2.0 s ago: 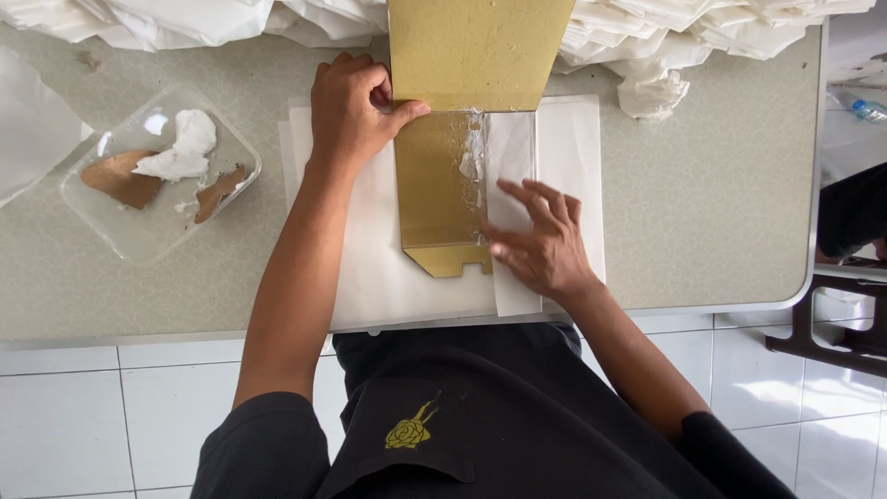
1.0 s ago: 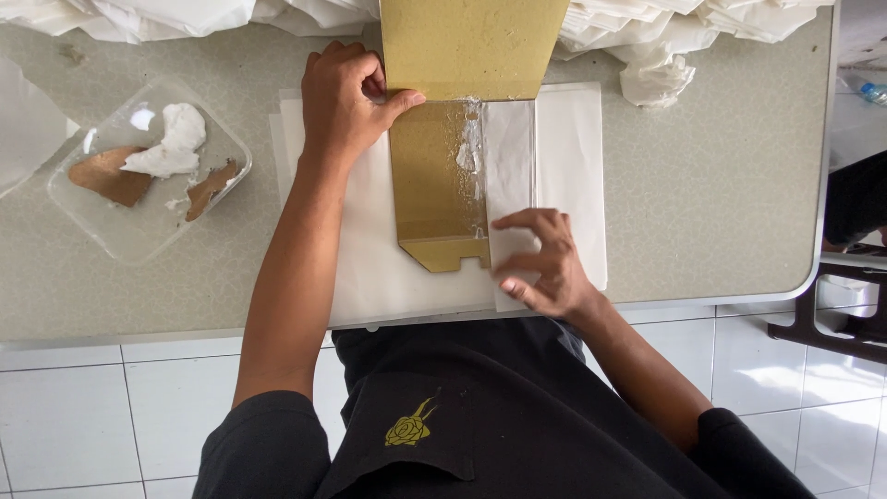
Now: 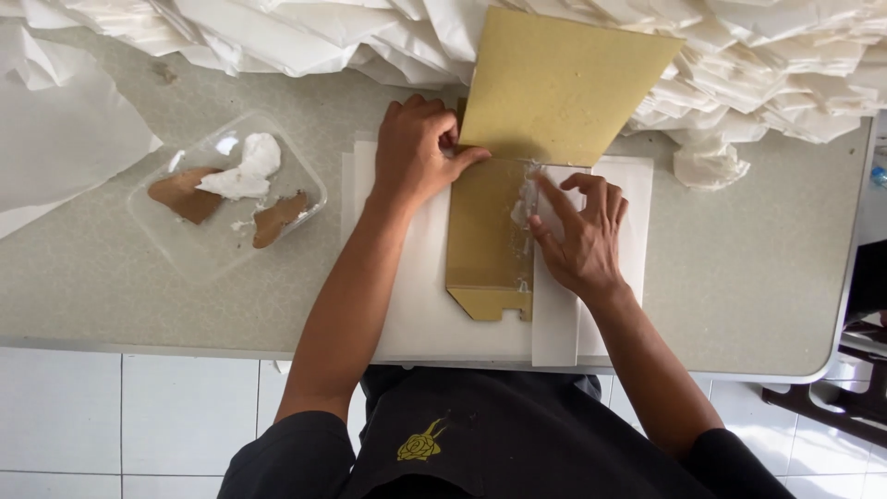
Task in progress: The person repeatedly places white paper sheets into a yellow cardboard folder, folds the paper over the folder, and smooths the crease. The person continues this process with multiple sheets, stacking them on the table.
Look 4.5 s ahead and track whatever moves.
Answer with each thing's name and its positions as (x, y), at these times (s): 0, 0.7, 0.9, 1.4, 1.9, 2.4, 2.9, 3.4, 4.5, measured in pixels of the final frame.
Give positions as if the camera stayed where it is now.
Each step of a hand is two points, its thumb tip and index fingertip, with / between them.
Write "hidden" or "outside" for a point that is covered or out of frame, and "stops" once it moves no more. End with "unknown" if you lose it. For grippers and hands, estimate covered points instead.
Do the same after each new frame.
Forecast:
left hand: (487, 161)/(450, 147) (490, 155)/(455, 146) (489, 155)/(455, 147) (489, 155)/(456, 148) (490, 157)/(454, 146) (564, 200)/(575, 192) (565, 251)/(589, 208) (567, 256)/(588, 210) (578, 226)/(579, 210)
right hand: (533, 217)/(537, 179) (246, 235)/(260, 168) (236, 230)/(259, 163) (239, 219)/(253, 155) (562, 212)/(447, 206) (594, 311)/(574, 254) (553, 342)/(541, 288) (545, 325)/(538, 277) (540, 314)/(529, 264)

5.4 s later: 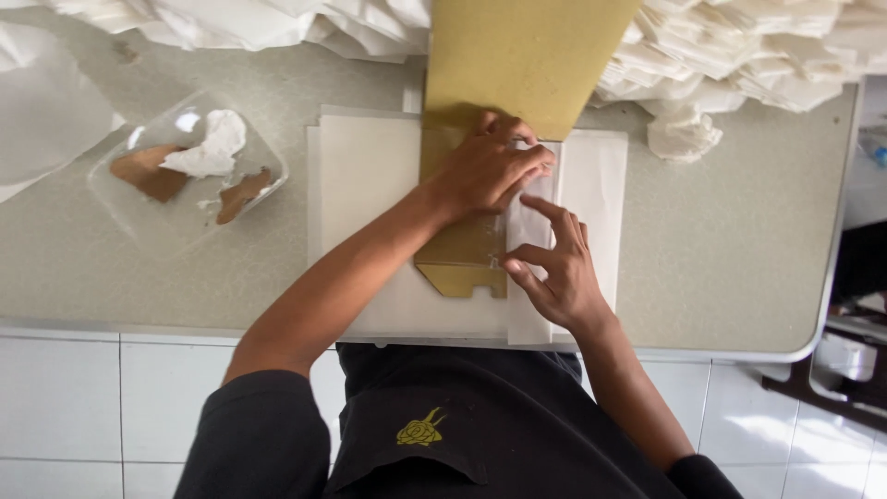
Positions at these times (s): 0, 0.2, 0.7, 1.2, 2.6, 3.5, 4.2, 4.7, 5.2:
left hand: (537, 168)/(540, 168) (522, 165)/(524, 163) (396, 182)/(359, 133) (430, 200)/(423, 166) (294, 138)/(256, 173) (510, 206)/(539, 204) (517, 214)/(534, 191) (517, 210)/(538, 191) (525, 258)/(540, 193)
right hand: (509, 265)/(508, 264) (523, 253)/(512, 216) (570, 165)/(545, 179) (530, 198)/(527, 164) (337, 156)/(357, 158) (646, 235)/(568, 213) (593, 255)/(524, 251) (530, 291)/(512, 268) (522, 293)/(506, 271)

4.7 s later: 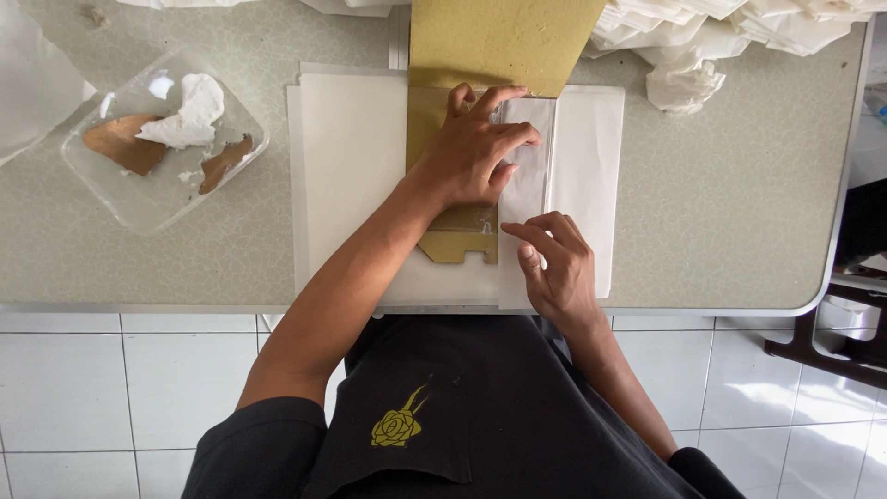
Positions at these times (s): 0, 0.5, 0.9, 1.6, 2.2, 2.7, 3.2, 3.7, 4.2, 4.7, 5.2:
left hand: (510, 167)/(530, 144) (519, 217)/(533, 146) (520, 219)/(527, 153) (523, 186)/(526, 153) (518, 179)/(527, 155) (521, 179)/(528, 151) (525, 182)/(528, 152) (532, 183)/(529, 148) (525, 171)/(518, 149) stops
right hand: (524, 246)/(505, 225) (516, 249)/(500, 230) (515, 258)/(494, 246) (507, 259)/(498, 236) (504, 282)/(518, 284) (498, 306)/(492, 263) (501, 314)/(512, 309) (496, 316)/(504, 311) (193, 157)/(201, 109) (175, 154)/(170, 99) (599, 182)/(472, 183)

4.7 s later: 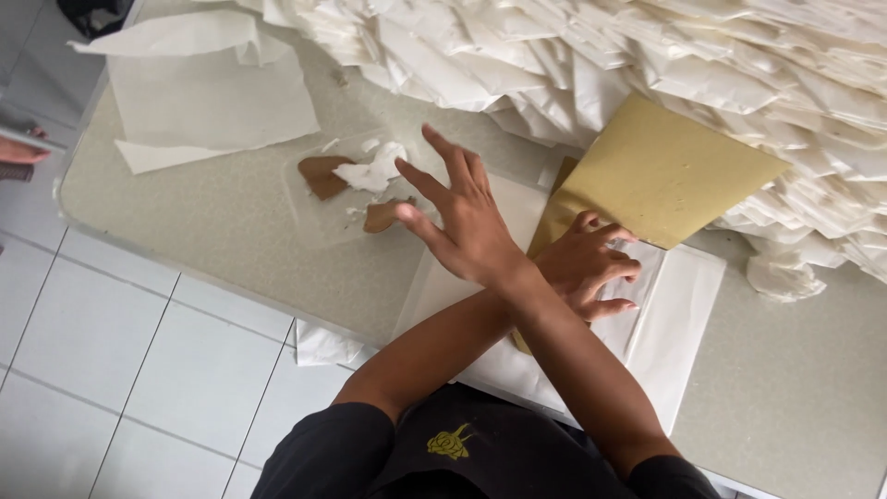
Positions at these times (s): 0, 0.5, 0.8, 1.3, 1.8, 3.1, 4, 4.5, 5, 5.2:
left hand: (631, 306)/(622, 283) (615, 302)/(619, 277) (614, 314)/(621, 282) (613, 324)/(627, 281) (614, 325)/(625, 283) (622, 320)/(626, 279) (518, 233)/(509, 189) (520, 236)/(524, 201) (528, 236)/(535, 198) (525, 237)/(532, 199)
right hand: (401, 211)/(398, 167) (711, 342)/(601, 304) (642, 388)/(597, 348) (598, 414)/(575, 384) (599, 422)/(576, 384) (597, 426)/(575, 397) (735, 232)/(697, 223) (700, 262)/(711, 244) (650, 255)/(645, 247) (654, 255)/(643, 248)

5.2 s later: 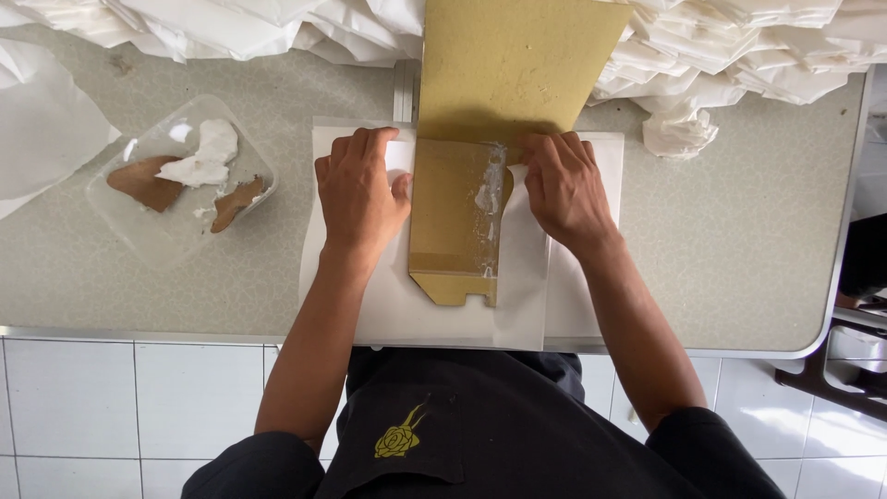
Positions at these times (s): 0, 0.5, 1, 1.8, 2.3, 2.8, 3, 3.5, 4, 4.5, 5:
white paper sheet: (437, 249) (438, 252) (445, 247) (444, 249) (442, 247) (436, 248) (430, 246) (440, 247) (481, 250) stops
left hand: (402, 180)/(391, 136) (403, 181)/(392, 138) (401, 180)/(394, 140) (403, 178)/(400, 139) (406, 176)/(400, 134) (383, 149)/(364, 114) (352, 151)/(335, 109) (371, 129)/(372, 111) (498, 121)/(493, 116) (518, 140)/(503, 137) (495, 120)/(479, 121)
right hand: (534, 156)/(523, 152) (558, 167)/(541, 138) (560, 145)/(569, 126) (538, 150)/(550, 129) (532, 147)/(538, 132) (556, 134)/(615, 76) (554, 137)/(615, 80) (553, 153)/(566, 130) (549, 155)/(559, 129) (545, 151)/(561, 137) (542, 152)/(560, 136)

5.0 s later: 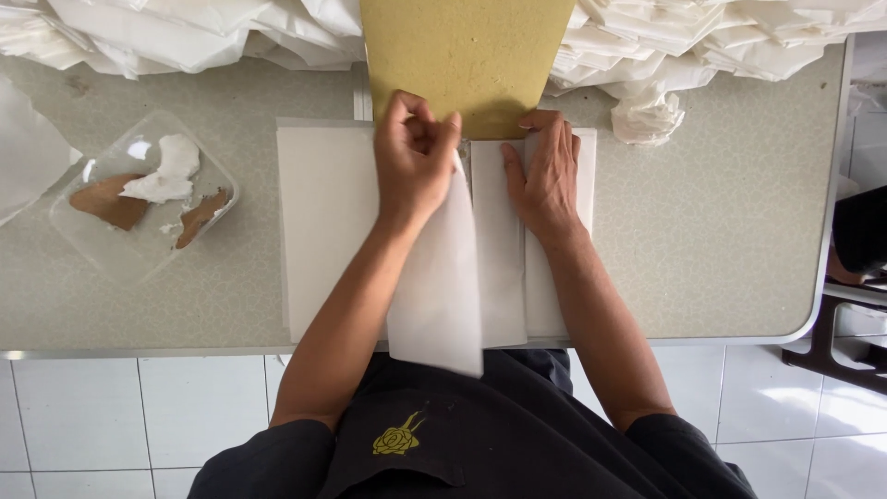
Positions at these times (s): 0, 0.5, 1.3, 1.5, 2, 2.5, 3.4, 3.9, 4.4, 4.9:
left hand: (451, 118)/(435, 120) (474, 132)/(461, 140) (489, 151)/(471, 156) (470, 213)/(468, 205) (468, 194)/(486, 161) (471, 295)/(480, 284) (468, 296)/(476, 271) (456, 249)/(466, 221) (464, 207)/(478, 166) (466, 203)/(472, 162)
right hand: (508, 147)/(524, 130) (504, 148)/(526, 129) (503, 147)/(526, 126) (506, 147)/(529, 123) (505, 145)/(529, 123) (510, 154)/(533, 121) (510, 153)/(535, 117) (512, 150)/(534, 116) (493, 177)/(503, 151) (492, 171)/(498, 149)

